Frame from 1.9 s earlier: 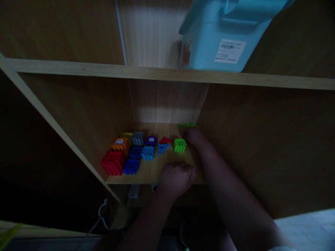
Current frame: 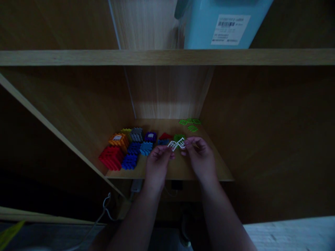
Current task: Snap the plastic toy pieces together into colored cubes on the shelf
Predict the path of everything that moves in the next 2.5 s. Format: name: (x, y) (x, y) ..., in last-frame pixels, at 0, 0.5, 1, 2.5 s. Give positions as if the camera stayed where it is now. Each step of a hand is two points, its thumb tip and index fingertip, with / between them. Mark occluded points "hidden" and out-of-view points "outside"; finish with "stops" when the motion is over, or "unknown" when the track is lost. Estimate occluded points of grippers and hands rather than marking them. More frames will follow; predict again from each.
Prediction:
white window piece: (181, 143) (179, 145) (177, 145) (176, 148)
right hand: (185, 141)/(187, 142) (181, 145)/(182, 144) (180, 148)/(184, 141) (176, 154)/(176, 147)

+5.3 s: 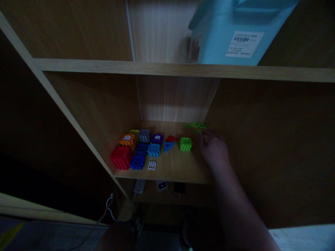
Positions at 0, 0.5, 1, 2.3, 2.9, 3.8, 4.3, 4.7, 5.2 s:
green toothed square tile: hidden hidden hidden hidden hidden hidden (199, 147) (199, 154) (193, 162)
green toothed square tile: hidden hidden hidden (211, 157) (199, 164) (199, 164) (199, 164) (193, 163) (190, 164)
right hand: (200, 134)/(199, 135) (187, 129)/(188, 125) (196, 141)/(195, 138) (209, 165)/(206, 164) (205, 160)/(200, 157) (206, 156)/(204, 158) (206, 154)/(205, 148) (205, 158)/(204, 159) (201, 161)/(197, 160)

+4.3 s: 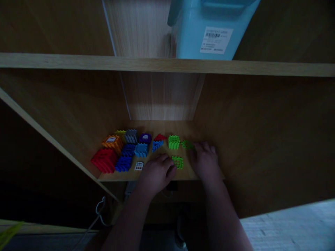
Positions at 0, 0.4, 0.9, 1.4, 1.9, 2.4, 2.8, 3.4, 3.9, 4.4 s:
green toothed square tile: (186, 144) (186, 152) (180, 160) (178, 160) (181, 157) (177, 154) (172, 155) (176, 136) stops
green toothed square tile: (177, 162) (175, 161) (173, 162) (171, 163) (170, 164) (172, 163) stops
left hand: (174, 168)/(171, 169) (171, 164)/(169, 167) (177, 169)/(180, 164) (167, 164)/(173, 157) (162, 167)/(171, 169) (170, 157)/(168, 149) (169, 153)/(166, 148) (167, 153)/(170, 150) stops
right hand: (193, 151)/(192, 145) (193, 155)/(192, 156) (189, 159)/(185, 158) (187, 157)/(183, 153) (186, 162)/(186, 159) (183, 161)/(185, 158) (177, 162)/(182, 158) (181, 140)/(188, 138) (180, 142)/(186, 139) (179, 141)/(183, 138)

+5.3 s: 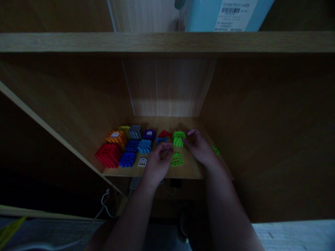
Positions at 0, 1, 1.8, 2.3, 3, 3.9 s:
green toothed square tile: (177, 159) (177, 159) (175, 159) (176, 154) (176, 143) (181, 133)
left hand: (172, 148)/(174, 146) (172, 149)/(173, 147) (178, 166)/(173, 159) (175, 155)/(174, 150) (176, 147)/(170, 142) (175, 148)/(174, 151)
right hand: (184, 139)/(188, 135) (183, 139)/(187, 135) (187, 144)/(186, 142) (181, 160)/(178, 154) (182, 150)/(188, 144) (185, 137)/(191, 133)

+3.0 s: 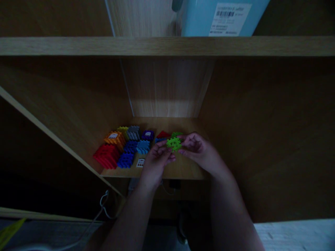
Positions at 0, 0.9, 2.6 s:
green toothed square tile: (174, 144) (179, 134) (177, 135)
left hand: (174, 148)/(168, 143) (173, 148)/(172, 152) (190, 161)/(182, 172)
right hand: (180, 151)/(186, 145) (183, 138)/(189, 134) (204, 142)/(200, 146)

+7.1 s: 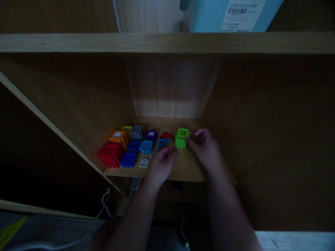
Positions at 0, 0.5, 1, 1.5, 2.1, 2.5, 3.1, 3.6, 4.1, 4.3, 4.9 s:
green toothed square tile: hidden (220, 156) (220, 156) (210, 155) (199, 153) (195, 153) (200, 131) (183, 130) (180, 134) stops
left hand: (177, 147)/(177, 157) (179, 148)/(179, 159) (179, 148)/(179, 158) (179, 149)/(179, 158) (179, 149)/(178, 159) (179, 148)/(179, 158) (180, 150)/(179, 161) (190, 164)/(185, 173) (191, 164)/(187, 172) stops
right hand: (187, 138)/(196, 136) (186, 138)/(193, 136) (186, 138)/(192, 135) (209, 147)/(207, 151) (203, 156)/(199, 154) (200, 157)/(198, 155) (203, 140)/(208, 133) (189, 138)/(188, 134) (186, 139)/(185, 136) stops

